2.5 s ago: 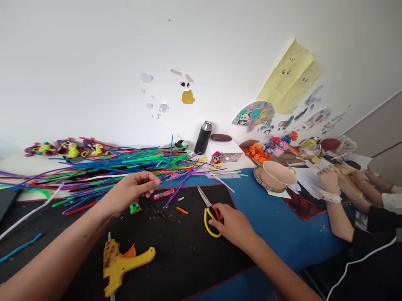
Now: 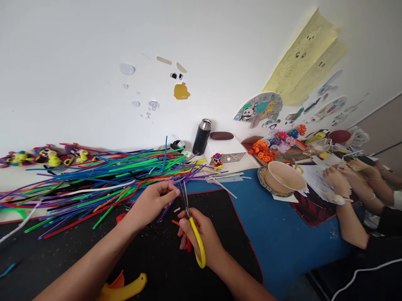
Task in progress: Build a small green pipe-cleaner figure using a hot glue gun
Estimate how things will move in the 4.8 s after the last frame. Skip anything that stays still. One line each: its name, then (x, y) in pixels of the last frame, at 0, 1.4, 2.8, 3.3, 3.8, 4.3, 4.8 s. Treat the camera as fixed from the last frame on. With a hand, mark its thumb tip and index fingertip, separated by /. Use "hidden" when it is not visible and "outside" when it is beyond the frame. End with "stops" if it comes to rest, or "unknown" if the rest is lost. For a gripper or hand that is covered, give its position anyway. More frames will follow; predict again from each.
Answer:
red and yellow scissors: (191, 221) (195, 232) (199, 236) (200, 232) (182, 231) (172, 227) (174, 232)
small black pipe-cleaner piece: (180, 191) (183, 204) (189, 208) (175, 209) (169, 223) (163, 222) (143, 235)
left hand: (184, 191)/(175, 199) (185, 205)/(177, 210) (188, 208)/(183, 210) (181, 212)/(168, 217) (170, 227)/(161, 231) (162, 226)/(153, 232) (142, 239)/(138, 246)
right hand: (179, 218)/(178, 220) (178, 225)/(182, 231) (183, 230)/(184, 232) (188, 222)/(185, 228) (172, 221)/(174, 224) (163, 222)/(168, 226) (168, 222)/(171, 225)

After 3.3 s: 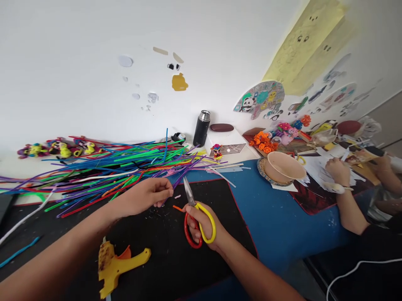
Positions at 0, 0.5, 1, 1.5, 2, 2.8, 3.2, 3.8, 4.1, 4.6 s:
red and yellow scissors: (195, 211) (182, 206) (175, 205) (179, 207) (173, 213) (174, 216) (180, 212) (182, 206) (184, 204) (186, 205)
yellow hot glue gun: (115, 266) (115, 266) (115, 266) (115, 266) (120, 261) (74, 243) stops
small black pipe-cleaner piece: (173, 192) (169, 205) (163, 205) (145, 213) (144, 218) (143, 224) (162, 211) (170, 206) (174, 203) (177, 204)
left hand: (179, 195)/(167, 200) (169, 208)/(161, 212) (162, 207)/(154, 212) (144, 217)/(141, 224) (136, 263)/(142, 259) (136, 230)/(139, 226) (162, 212)/(162, 217) (172, 205)/(167, 213) (177, 202)/(169, 212) (181, 203)/(172, 215)
right hand: (185, 204)/(184, 211) (170, 202)/(173, 206) (162, 202)/(167, 208) (167, 203)/(171, 207) (161, 211)/(166, 216) (162, 211)/(166, 215) (169, 207)/(172, 211) (172, 202)/(174, 206) (175, 200)/(177, 206) (178, 201)/(179, 205)

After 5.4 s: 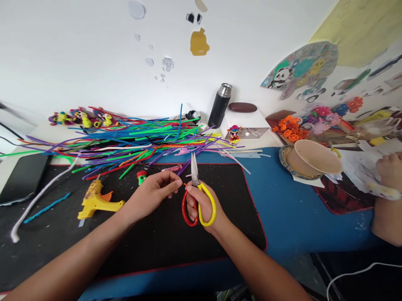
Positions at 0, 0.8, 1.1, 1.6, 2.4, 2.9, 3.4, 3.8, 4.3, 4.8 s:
red and yellow scissors: (197, 190) (195, 190) (194, 190) (195, 190) (197, 194) (193, 206) (184, 202) stops
small black pipe-cleaner piece: (184, 184) (181, 183) (181, 184) (182, 186) (178, 178) (177, 168) (176, 177) (177, 182) stops
left hand: (186, 181)/(180, 188) (183, 182)/(176, 189) (183, 183)/(177, 190) (184, 183)/(176, 193) (181, 177)/(173, 184) (176, 167)/(170, 175) (178, 177)/(169, 184) (180, 182)/(172, 188) stops
right hand: (187, 185)/(188, 188) (186, 186)/(186, 190) (185, 185)/(185, 189) (185, 186)/(186, 190) (191, 186)/(184, 193) (189, 203)/(179, 206) (173, 197)/(172, 203) (172, 197)/(172, 205) stops

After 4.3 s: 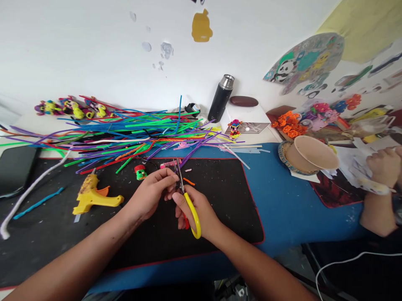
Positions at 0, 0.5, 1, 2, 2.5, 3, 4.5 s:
red and yellow scissors: (185, 196) (185, 196) (185, 195) (189, 194) (205, 194) (205, 193) (226, 177)
small black pipe-cleaner piece: (178, 178) (178, 178) (178, 178) (182, 174) (201, 174) (201, 174) (183, 182)
left hand: (182, 178)/(174, 183) (182, 178)/(173, 184) (183, 177)/(173, 184) (188, 172)/(178, 182) (207, 172)/(200, 179) (207, 173)/(205, 175) (187, 184)/(180, 186)
right hand: (171, 193)/(173, 201) (171, 194)/(174, 200) (170, 194)/(172, 200) (172, 192)/(178, 197) (192, 180)/(195, 192) (194, 179)/(196, 193) (221, 181)/(226, 174)

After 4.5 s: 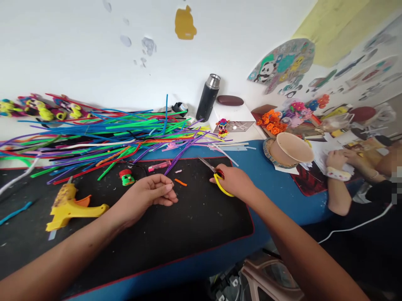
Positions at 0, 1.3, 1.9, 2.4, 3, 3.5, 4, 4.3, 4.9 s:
small black pipe-cleaner piece: (174, 185) (173, 201) (168, 204) (164, 206) (159, 210) (154, 211) (113, 254) (74, 267) (100, 284)
left hand: (178, 186)/(171, 189) (177, 205)/(167, 198) (172, 205)/(168, 209) (169, 206)/(163, 210) (164, 209)/(157, 215) (160, 211)/(153, 218) (111, 254)/(108, 266) (69, 269)/(76, 282) (91, 286)/outside
right hand: (212, 180)/(217, 173) (172, 198)/(174, 202) (170, 197)/(172, 201) (165, 199)/(167, 203) (166, 197)/(167, 200) (157, 201)/(160, 206) (106, 221)/(111, 214) (68, 235)/(85, 215) (74, 219)/(85, 212)

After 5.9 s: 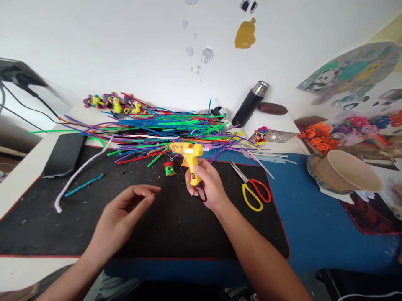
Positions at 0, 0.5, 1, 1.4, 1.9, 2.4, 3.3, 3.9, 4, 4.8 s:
yellow hot glue gun: (190, 156) (203, 150) (203, 154) (202, 156) (202, 157) (202, 158) (201, 158) (202, 158) (202, 158) (209, 159)
small black pipe-cleaner piece: (154, 194) (170, 169) (169, 171) (165, 173) hidden hidden hidden hidden hidden hidden
left hand: (156, 195)/(151, 199) (171, 169)/(170, 172) (167, 175)/(169, 175) (163, 176)/(165, 175) (164, 177)/(167, 177) (163, 183)/(167, 182) (162, 185)/(167, 183) (160, 184)/(166, 182) (161, 183)/(166, 183) (154, 177)/(155, 178)
right hand: (192, 164)/(192, 166) (208, 153)/(203, 164) (206, 157)/(203, 165) (206, 158)/(200, 165) (206, 160)/(201, 166) (205, 160)/(200, 165) (204, 161)/(198, 166) (205, 160)/(199, 166) (205, 160)/(199, 166) (210, 158)/(203, 169)

